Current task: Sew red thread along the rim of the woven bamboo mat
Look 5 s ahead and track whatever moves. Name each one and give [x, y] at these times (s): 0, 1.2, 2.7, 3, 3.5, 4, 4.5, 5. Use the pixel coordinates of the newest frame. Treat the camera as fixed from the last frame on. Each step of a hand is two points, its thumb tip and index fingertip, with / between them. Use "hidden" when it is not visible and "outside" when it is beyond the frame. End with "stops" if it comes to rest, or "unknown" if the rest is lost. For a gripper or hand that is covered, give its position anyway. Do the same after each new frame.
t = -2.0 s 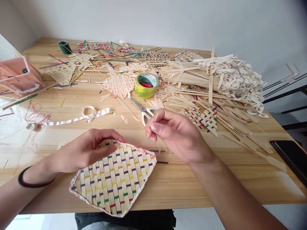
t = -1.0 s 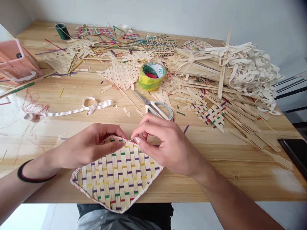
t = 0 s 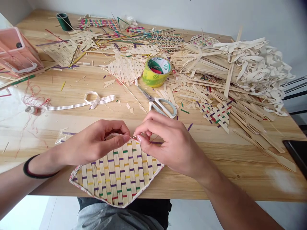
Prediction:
woven bamboo mat with white rim: [117, 169] [119, 171] [118, 172] [119, 172] [118, 172] [119, 171] [126, 173] [126, 177]
needle with red thread: [133, 137] [131, 138] [130, 138] [133, 139] [129, 139] [131, 138] [142, 145] [140, 147]
left hand: [132, 136]/[126, 147] [132, 139]/[127, 147] [128, 139]/[126, 148] [129, 138]/[127, 147] [127, 138]/[126, 147] [128, 139]/[126, 149] [128, 137]/[122, 151] [128, 143]/[126, 154]
right hand: [142, 134]/[139, 142] [135, 136]/[135, 142] [132, 136]/[134, 143] [136, 133]/[135, 138] [132, 136]/[133, 142] [134, 136]/[133, 144] [140, 124]/[137, 130] [138, 136]/[141, 149]

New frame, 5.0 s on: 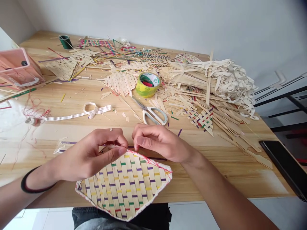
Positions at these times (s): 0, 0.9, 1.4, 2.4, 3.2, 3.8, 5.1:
woven bamboo mat with white rim: [124, 181] [128, 185] [127, 183] [126, 191] [128, 192] [129, 195] [116, 183]
needle with red thread: [136, 152] [134, 156] [132, 154] [137, 168] [132, 166] [138, 170] [136, 141]
left hand: [125, 148]/[123, 159] [124, 151]/[122, 164] [124, 150]/[123, 162] [117, 152]/[119, 165] [118, 159]/[124, 171] [118, 158]/[125, 172] [125, 148]/[120, 158]
right hand: [134, 142]/[136, 154] [128, 158]/[130, 157] [126, 161]/[130, 160] [137, 137]/[135, 142] [127, 168]/[127, 166] [126, 171]/[127, 169] [148, 129]/[149, 132]

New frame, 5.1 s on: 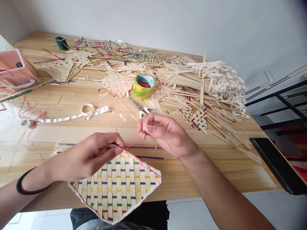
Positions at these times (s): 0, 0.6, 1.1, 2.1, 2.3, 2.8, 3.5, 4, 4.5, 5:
woven bamboo mat with white rim: [115, 183] [114, 181] [112, 180] [108, 180] [108, 179] [109, 178] [111, 177] [112, 179] [110, 178] [110, 177]
needle with red thread: [133, 141] [136, 144] [134, 144] [129, 150] [128, 149] [129, 148] [129, 149] [130, 151] [129, 151] [128, 149]
left hand: [123, 148]/[118, 158] [122, 147]/[122, 158] [121, 147]/[120, 158] [123, 149]/[126, 155] [123, 148]/[126, 156] [124, 148]/[125, 155] [123, 148]/[126, 155] [124, 150]/[128, 158] [122, 149]/[127, 156] [122, 148]/[125, 156]
right hand: [145, 130]/[146, 132] [141, 130]/[146, 134] [141, 134]/[145, 137] [132, 145]/[128, 152] [133, 145]/[128, 152] [133, 145]/[130, 151] [132, 145]/[131, 152] [131, 148]/[130, 153] [133, 147]/[130, 154] [130, 145]/[129, 153]

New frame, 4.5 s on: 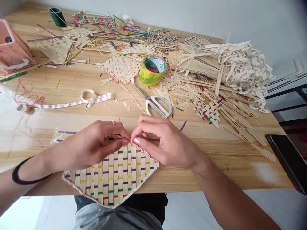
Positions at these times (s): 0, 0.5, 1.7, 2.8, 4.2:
woven bamboo mat with white rim: [111, 169] [111, 168] [111, 169] [111, 170] [126, 167]
left hand: [125, 140]/[130, 148] [125, 139]/[127, 147] [125, 139]/[126, 147] [126, 140]/[127, 148] [121, 132]/[121, 144]
right hand: [136, 138]/[134, 145] [133, 136]/[132, 145] [129, 137]/[133, 139] [127, 135]/[133, 141] [132, 141]/[125, 140]

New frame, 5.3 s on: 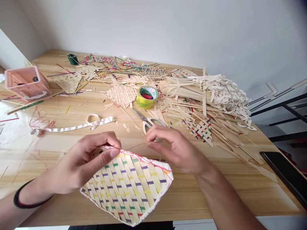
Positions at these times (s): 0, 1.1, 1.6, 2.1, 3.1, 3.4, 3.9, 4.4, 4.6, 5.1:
woven bamboo mat with white rim: [126, 184] [108, 198] [106, 199] [107, 197] [108, 198] [107, 199] [108, 198] [118, 194] [122, 193] [126, 194]
needle with red thread: [137, 150] [131, 169] [127, 165] [125, 167] [121, 169] [122, 172] [125, 171] [124, 170] [135, 164] [133, 160]
left hand: [118, 148]/[115, 162] [127, 166]/[131, 175] [127, 167]/[127, 178] unknown
right hand: [145, 144]/[149, 151] [131, 170]/[131, 175] [126, 172]/[125, 164] [124, 166]/[125, 170] [125, 170]/[121, 171] [125, 172]/[122, 174] [128, 171]/[125, 177] [132, 168]/[124, 173] [142, 148]/[133, 150] [134, 169]/[131, 170]

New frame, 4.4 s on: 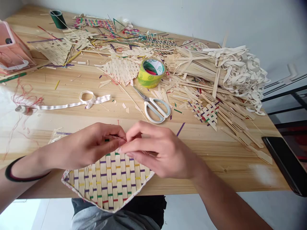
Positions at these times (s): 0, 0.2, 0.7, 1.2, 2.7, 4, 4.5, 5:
woven bamboo mat with white rim: [114, 172] [118, 171] [122, 173] [122, 173] [112, 184] [104, 190] [115, 172] [110, 173]
needle with red thread: [121, 149] [134, 143] [132, 139] [131, 139] [133, 142] [128, 160] [131, 140] [127, 141]
right hand: [130, 147]/[121, 152] [141, 127]/[131, 129] [132, 147]/[129, 149] [132, 157]/[132, 149] [144, 124]/[151, 129] [130, 155]/[127, 163] [138, 136]/[132, 142] [135, 138]/[128, 149]

